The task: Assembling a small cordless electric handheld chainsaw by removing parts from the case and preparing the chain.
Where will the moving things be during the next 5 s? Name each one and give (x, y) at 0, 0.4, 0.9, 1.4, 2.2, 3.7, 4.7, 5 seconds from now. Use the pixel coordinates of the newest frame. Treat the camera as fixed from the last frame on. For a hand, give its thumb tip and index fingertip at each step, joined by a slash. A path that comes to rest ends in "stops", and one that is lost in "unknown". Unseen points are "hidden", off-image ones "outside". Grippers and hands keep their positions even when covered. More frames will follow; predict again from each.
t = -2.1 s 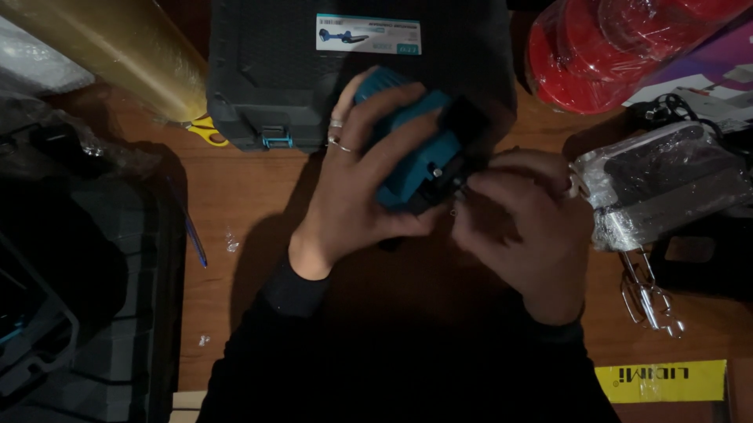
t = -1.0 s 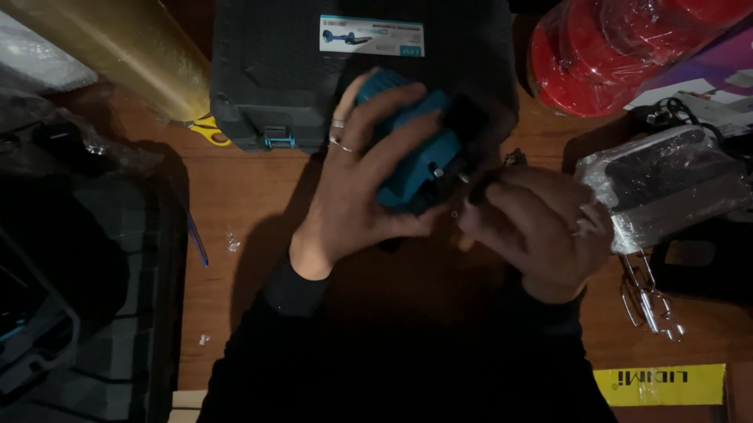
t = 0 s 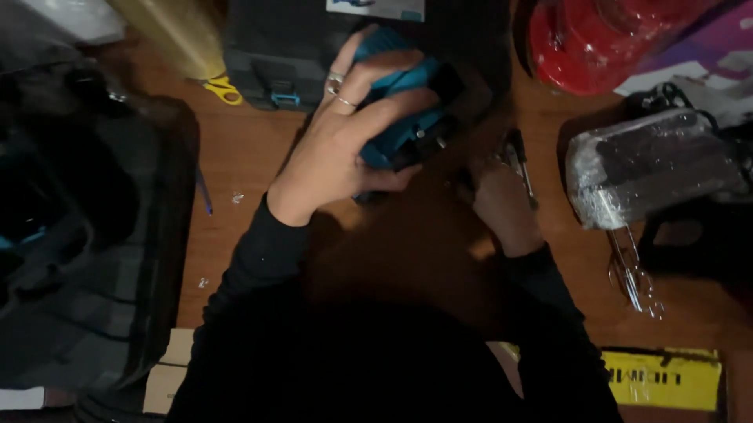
teal cordless chainsaw body: (400, 103) (387, 94) (403, 110) (415, 119) (413, 119) (378, 108) (365, 111) (362, 107)
small black round knob: (464, 180) (447, 173) (447, 173) (447, 173) (447, 173) (447, 173) (447, 173) hidden
black side cover with teal label: (424, 143) (409, 135) (423, 160) (431, 165) (437, 165) (472, 174) (395, 219) (409, 221)
left hand: (415, 166)/(429, 108) (393, 164)/(406, 110) (399, 157)/(418, 103) (416, 165)/(423, 104) (421, 165)/(422, 101) (382, 133)/(383, 80) (370, 125)/(368, 68) (367, 123)/(365, 63)
right hand: (459, 186)/(473, 170) (469, 159)/(501, 122) (386, 180)/(477, 144) (399, 193)/(466, 162) (406, 191)/(456, 139) (456, 197)/(464, 137) (397, 246)/(402, 202) (410, 197)/(430, 170)

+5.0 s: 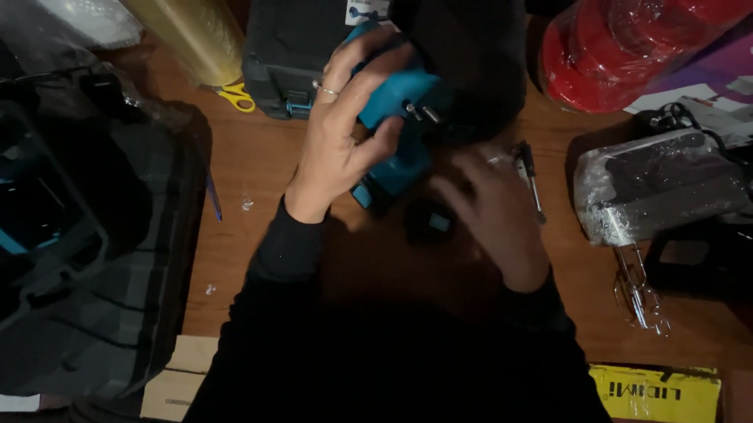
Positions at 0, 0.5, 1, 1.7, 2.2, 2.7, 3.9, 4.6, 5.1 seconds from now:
teal cordless chainsaw body: (394, 108) (399, 113) (401, 108) (400, 108) (408, 109) stops
left hand: (397, 124)/(400, 67) (403, 127)/(403, 73) (406, 125)/(408, 72) (408, 130)/(409, 109) (417, 123)/(416, 110) (418, 118)/(420, 107) (419, 119)/(414, 110) stops
right hand: (431, 199)/(450, 173) (427, 135)/(442, 129) (420, 130)/(440, 125) (426, 131)/(444, 127) (425, 134)/(441, 131) (422, 132)/(439, 132) (420, 133)/(442, 129) (419, 136)/(443, 133) (431, 131)/(450, 127)

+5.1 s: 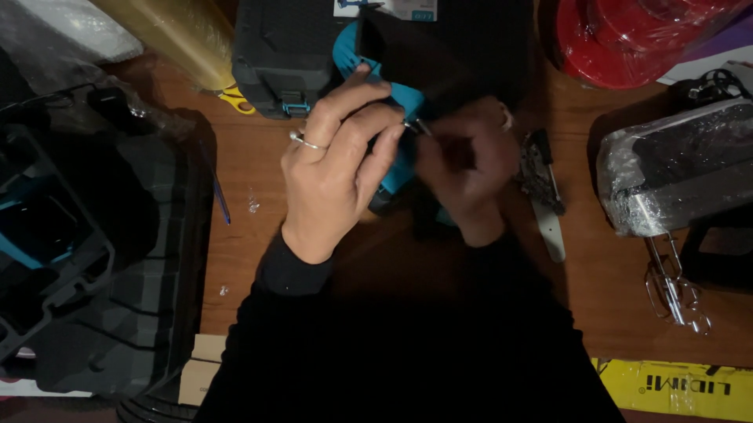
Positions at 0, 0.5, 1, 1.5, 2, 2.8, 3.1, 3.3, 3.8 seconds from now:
teal cordless chainsaw body: (397, 106) (391, 113) (386, 115) (389, 117) (390, 121) (397, 119) (392, 125) (386, 130) (366, 179)
black side cover with teal label: (434, 220) (434, 220) (434, 220) (434, 220) (434, 220) (434, 220) (425, 229) (448, 232) (576, 239)
left hand: (399, 121)/(392, 114) (382, 101)/(377, 98) (386, 110)/(379, 103) (383, 110)/(375, 104) (374, 102)/(371, 98) (431, 147)/(366, 65) (428, 158)/(351, 58) (424, 155)/(346, 64) (367, 187)/(282, 118)
right hand: (424, 128)/(444, 122) (435, 124)/(454, 118) (398, 122)/(419, 115) (413, 118)/(426, 110) (471, 117)/(486, 80) (444, 201)/(459, 158) (435, 252)/(439, 210) (453, 253)/(461, 214) (562, 253)/(600, 228)

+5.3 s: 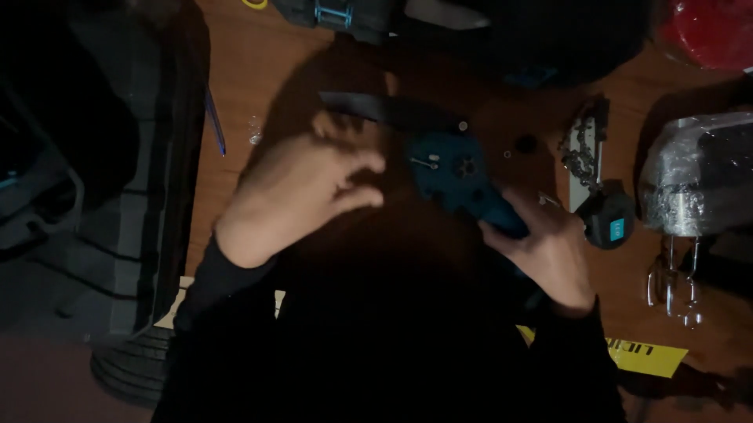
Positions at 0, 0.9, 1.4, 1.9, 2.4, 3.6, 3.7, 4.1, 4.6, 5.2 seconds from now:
teal cordless chainsaw body: (465, 188) (479, 185) (479, 189) (486, 193) (502, 194) (468, 169) (466, 168) (464, 175) (482, 182) (482, 182)
gray metal guide bar: (580, 182) (580, 182) (580, 182) (580, 182) (580, 182) (580, 182) (580, 182) (580, 182) (605, 146) (587, 137)
dark metal saw chain: (582, 143) (582, 143) (582, 143) (582, 143) (582, 143) (582, 143) (582, 143) (582, 143) (608, 125) (607, 130)
left hand: (374, 197)/(377, 169) (370, 122)/(376, 91) (367, 129)/(372, 94) (357, 94)/(366, 90) (373, 38)/(401, 36) (359, 64)/(379, 51) (355, 72)/(367, 63) (345, 105)/(345, 89) (359, 64)/(343, 5) (446, 103)/(443, 42)
right hand: (486, 226)/(504, 192) (483, 150)/(484, 118) (488, 145)/(488, 120) (469, 240)/(520, 153) (499, 236)/(512, 175) (461, 210)/(500, 122) (462, 203)/(500, 119) (465, 208)/(481, 122) (575, 169)/(605, 166) (581, 167)/(631, 138)

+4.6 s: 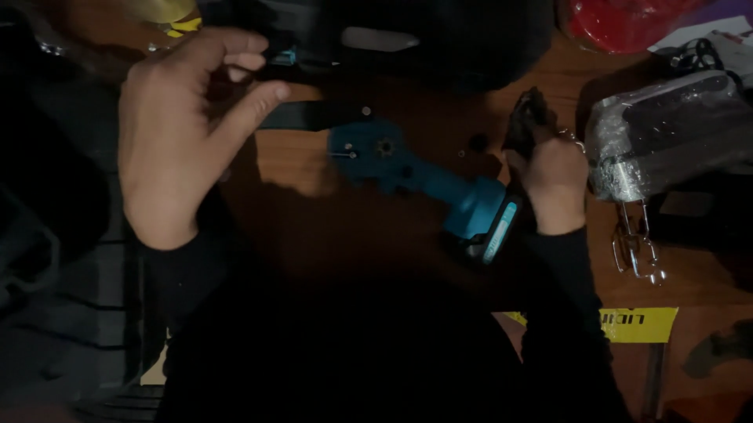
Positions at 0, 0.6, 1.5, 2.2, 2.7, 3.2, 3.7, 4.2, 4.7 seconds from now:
gray metal guide bar: (528, 132) (513, 126) (600, 100) (486, 117) (440, 167) (445, 172) (397, 233) (445, 192) (527, 128)
dark metal saw chain: (528, 113) (529, 117) (678, 42) (516, 75) (484, 109) (392, 102) (370, 96) (343, 88) (402, 139)
left hand: (281, 95)/(256, 47) (358, 117)/(342, 69) (437, 136)/(440, 99) (438, 122)/(434, 110) (405, 129)/(405, 105) (402, 113)/(402, 79) (418, 127)/(411, 96) (373, 91)/(353, 69) (437, 155)/(442, 124)
right hand: (508, 156)/(533, 149) (514, 153)/(550, 121) (625, 90)/(629, 73) (527, 95)/(525, 72) (604, 69)/(591, 60) (584, 63)/(581, 62) (494, 229)/(463, 161) (465, 209)/(461, 194) (504, 167)/(501, 165)

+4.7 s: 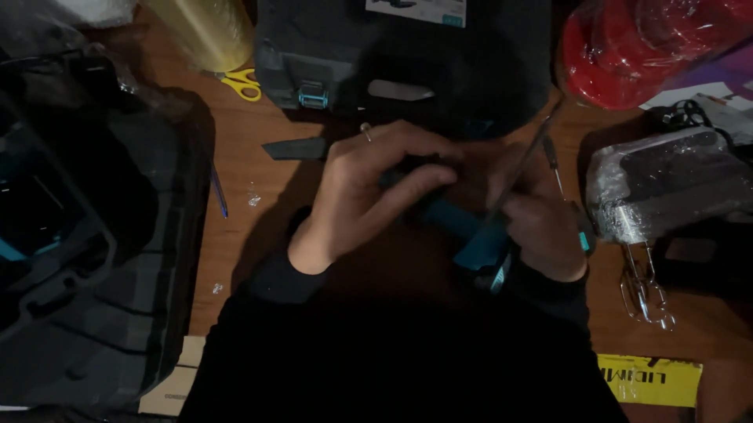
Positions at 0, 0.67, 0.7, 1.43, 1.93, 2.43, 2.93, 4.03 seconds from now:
gray metal guide bar: (522, 165) (563, 117) (571, 116) (490, 129) (474, 137) (474, 140) (472, 140) (464, 146)
dark metal saw chain: (418, 165) (403, 169) (400, 168) (348, 84) (346, 87) (346, 90) (348, 90) (391, 128)
left hand: (444, 174)/(447, 150) (420, 185)/(428, 144) (419, 184)/(427, 147) (327, 91)/(334, 63) (331, 97)/(341, 66) (330, 100)/(343, 70) (330, 101)/(343, 71) (374, 138)/(388, 107)
right hand: (505, 196)/(503, 194) (548, 145)/(535, 118) (555, 144)/(543, 118) (487, 144)/(475, 122) (475, 151)/(458, 137) (474, 153)/(459, 142) (473, 152)/(459, 143) (465, 162)/(456, 153)

